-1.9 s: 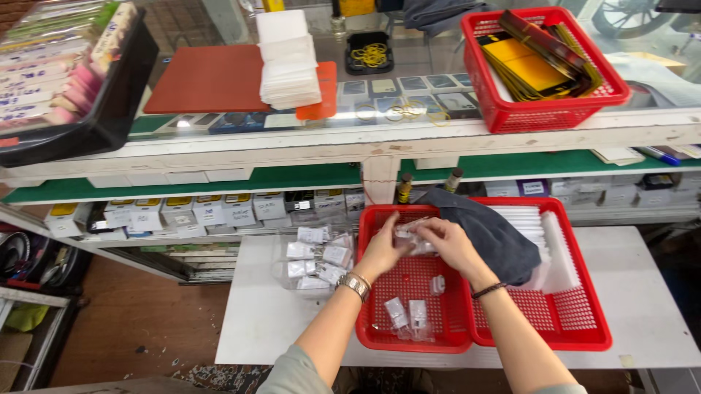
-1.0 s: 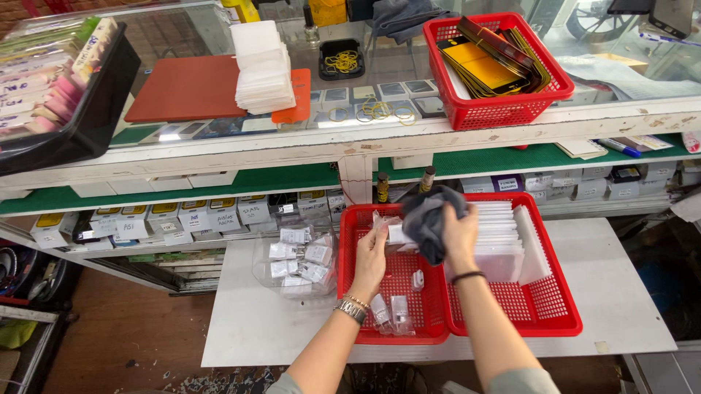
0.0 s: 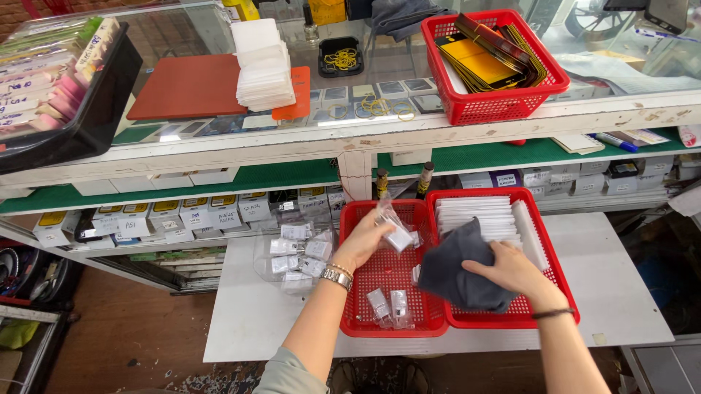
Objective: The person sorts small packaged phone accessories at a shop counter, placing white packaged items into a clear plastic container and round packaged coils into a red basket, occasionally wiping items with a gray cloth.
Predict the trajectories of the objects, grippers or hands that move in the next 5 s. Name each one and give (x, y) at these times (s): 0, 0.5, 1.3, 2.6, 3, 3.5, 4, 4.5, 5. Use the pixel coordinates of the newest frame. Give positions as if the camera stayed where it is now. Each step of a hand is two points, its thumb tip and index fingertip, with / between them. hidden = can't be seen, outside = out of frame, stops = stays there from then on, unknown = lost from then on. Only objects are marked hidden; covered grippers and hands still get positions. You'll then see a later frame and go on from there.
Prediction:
gray cloth: (460, 274) (452, 268) (452, 268) (452, 268) (454, 264) (439, 231) (412, 244) (445, 267) (433, 245)
white charger in clear wrapper: (396, 233) (398, 245) (273, 221) hidden hidden hidden hidden hidden hidden
white charger in clear wrapper: hidden hidden (369, 234) (376, 225) (413, 229) (414, 228) (390, 202) (381, 237) (370, 214)
left hand: (395, 220)/(397, 209) (396, 245)/(390, 210) (264, 216)/(257, 204) (380, 217)/(388, 217) (401, 215)/(413, 211) (406, 215)/(413, 206) (383, 194)/(402, 189) (381, 202)/(401, 211) (374, 221)/(376, 218)
right hand: (466, 256)/(479, 240) (404, 213)/(397, 215) (281, 219)/(269, 206) (399, 232)/(403, 210) (454, 241)/(458, 241) (441, 211)/(433, 210) (396, 214)/(391, 215) (427, 241)/(440, 237) (391, 194)/(386, 190)

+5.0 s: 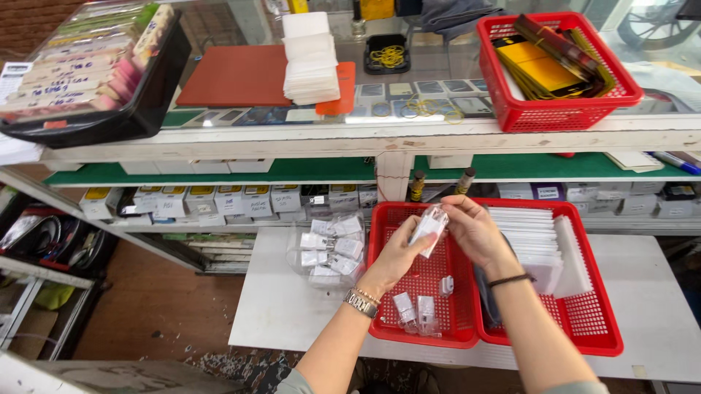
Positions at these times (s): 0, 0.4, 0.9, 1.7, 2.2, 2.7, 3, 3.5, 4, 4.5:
gray cloth: (489, 295) (489, 295) (489, 295) (489, 295) (488, 263) (475, 237) (452, 222) (464, 233) (491, 256) (485, 247)
white charger in clear wrapper: (428, 228) (344, 214) (302, 211) hidden hidden hidden hidden hidden hidden hidden
white charger in clear wrapper: (415, 228) (415, 228) (415, 228) (406, 223) (431, 229) (444, 223) (445, 223) (446, 222) (445, 223) (415, 221)
left hand: (431, 235)/(431, 231) (355, 216)/(354, 202) (299, 215)/(303, 208) (404, 231)/(398, 221) (441, 236)/(444, 236) (448, 248)/(445, 244) (436, 234)/(439, 235) (442, 238)/(441, 255) (431, 242)/(435, 250) (395, 217)/(406, 220)
right hand: (449, 206)/(443, 201) (366, 209)/(362, 201) (306, 207)/(312, 195) (401, 212)/(401, 209) (478, 250)/(490, 245) (480, 196)/(474, 196) (452, 211)/(458, 196) (470, 197)/(470, 195) (488, 218)/(494, 207) (397, 230)/(402, 212)

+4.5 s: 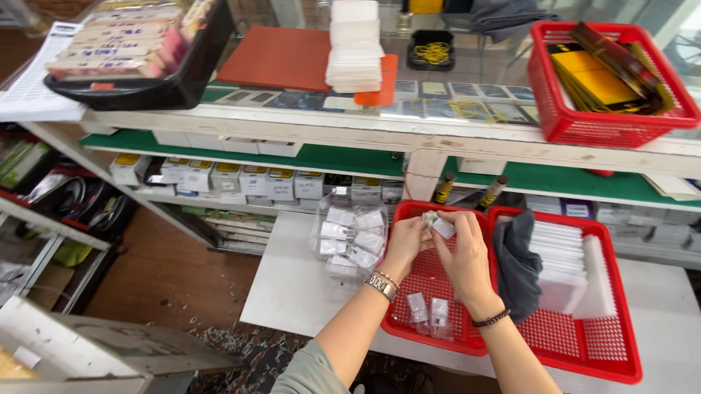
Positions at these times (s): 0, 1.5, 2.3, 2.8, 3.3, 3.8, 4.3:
gray cloth: (516, 266) (516, 266) (540, 262) (511, 260) (517, 257) (562, 300) (562, 300)
white charger in clear wrapper: (417, 309) (419, 264) (461, 240) (462, 242) (469, 243) (455, 253) (426, 219)
left hand: (428, 219)/(439, 224) (440, 251)/(443, 257) (476, 241)/(477, 234) (488, 258)/(488, 207) (489, 266)/(495, 244) (477, 259)/(484, 251) (426, 217)/(430, 212)
right hand: (435, 233)/(443, 216) (442, 258)/(450, 222) (543, 227)/(535, 224) (521, 225)/(499, 223) (512, 223)/(524, 216) (493, 233)/(480, 221) (450, 214)/(437, 209)

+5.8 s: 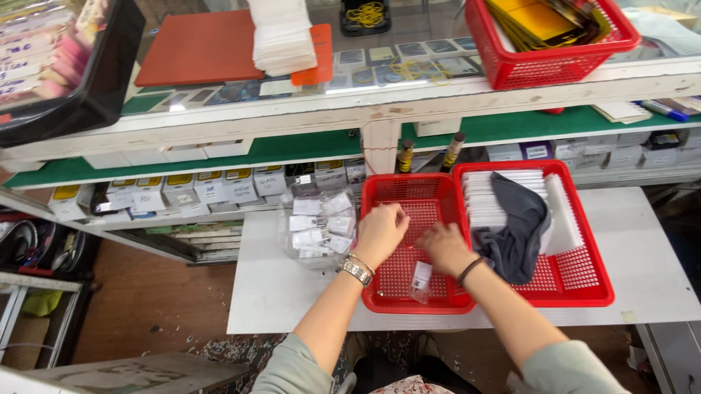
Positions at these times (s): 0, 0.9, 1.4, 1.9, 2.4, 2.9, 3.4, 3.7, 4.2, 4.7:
gray cloth: (515, 230) (505, 224) (498, 230) (500, 237) (507, 243) (507, 243) (507, 243) (507, 243) (507, 243) (500, 242)
white charger in clear wrapper: (422, 278) (457, 249) (464, 216) (481, 218) (440, 192) (338, 183) (323, 224) hidden hidden hidden
small white plug adapter: (445, 258) (445, 258) (445, 258) (445, 258) (445, 258) (445, 258) (445, 258) (441, 253) (435, 244) (452, 216)
left hand: (406, 217)/(399, 219) (487, 237)/(490, 237) (469, 230)/(466, 199) (484, 231)/(490, 214) (420, 178)/(436, 164) (323, 185)/(322, 179) (312, 233)/(310, 230) (326, 207)/(325, 207) (446, 242)/(443, 228) (464, 217)/(477, 202)
right hand: (431, 263)/(416, 245) (489, 215)/(493, 201) (489, 202)/(491, 187) (515, 192)/(513, 190) (467, 190)/(443, 175) (335, 191)/(332, 175) (323, 238)/(313, 229) (362, 201)/(366, 192) (455, 224)/(452, 211) (506, 222)/(504, 217)

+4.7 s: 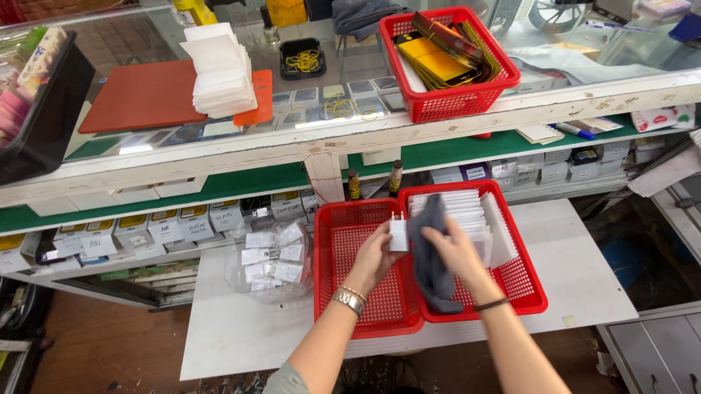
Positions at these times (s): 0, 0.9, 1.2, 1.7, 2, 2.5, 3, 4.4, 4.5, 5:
gray cloth: (430, 254) (387, 239) (396, 252) (403, 251) (447, 242) (415, 235) (415, 235) (415, 235) (415, 235) hidden
clear plastic container of white chargers: (271, 262) (271, 262) (271, 262) (271, 262) (271, 262) (271, 262) (271, 262) (265, 296) (268, 309) outside
small white plug adapter: (398, 234) (363, 217) (372, 219) (388, 237) (373, 240) (291, 226) hidden hidden hidden hidden
left hand: (390, 233)/(402, 218) (369, 213)/(369, 210) (378, 218)/(379, 207) (383, 220)/(393, 208) (385, 243)/(377, 234) (273, 241)/(256, 209) (220, 254)/(226, 240) (203, 322)/(192, 309) (208, 347)/(198, 335) outside
right hand: (426, 234)/(427, 230) (379, 229)/(386, 213) (389, 224)/(388, 212) (398, 224)/(403, 211) (432, 223)/(449, 216) (278, 229)/(277, 217) (237, 248)/(231, 235) (263, 269)/(277, 270) (269, 280)/(282, 282) outside

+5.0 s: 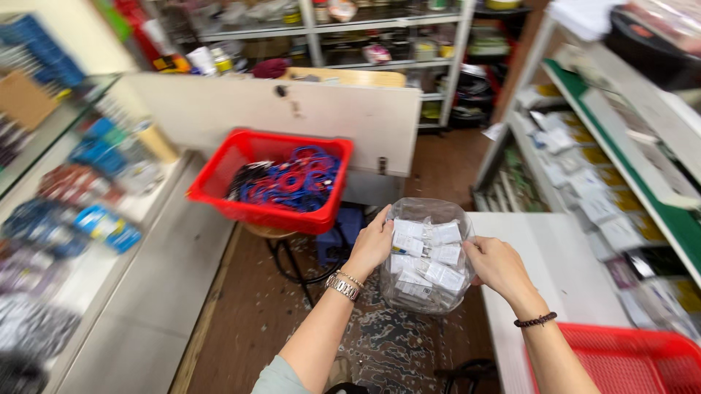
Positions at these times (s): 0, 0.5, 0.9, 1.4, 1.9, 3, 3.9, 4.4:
clear plastic container of white chargers: (426, 256) (315, 244) (226, 229) (137, 251) (101, 238) (92, 233) stops
clear container of coiled white cables: (31, 325) (31, 325) (31, 325) (31, 325) (31, 325) (73, 293) (82, 295) (74, 278)
left hand: (391, 223)/(388, 207) (249, 226)/(250, 215) (149, 221)/(149, 213) (58, 260)/(63, 258) (39, 239)/(37, 241) outside outside outside
right hand: (465, 244)/(463, 252) (317, 222)/(322, 226) (211, 202)/(221, 206) (109, 220)/(113, 219) (74, 206)/(79, 204) (29, 243)/(34, 244) (45, 258)/(30, 245) (24, 231)/(15, 229)

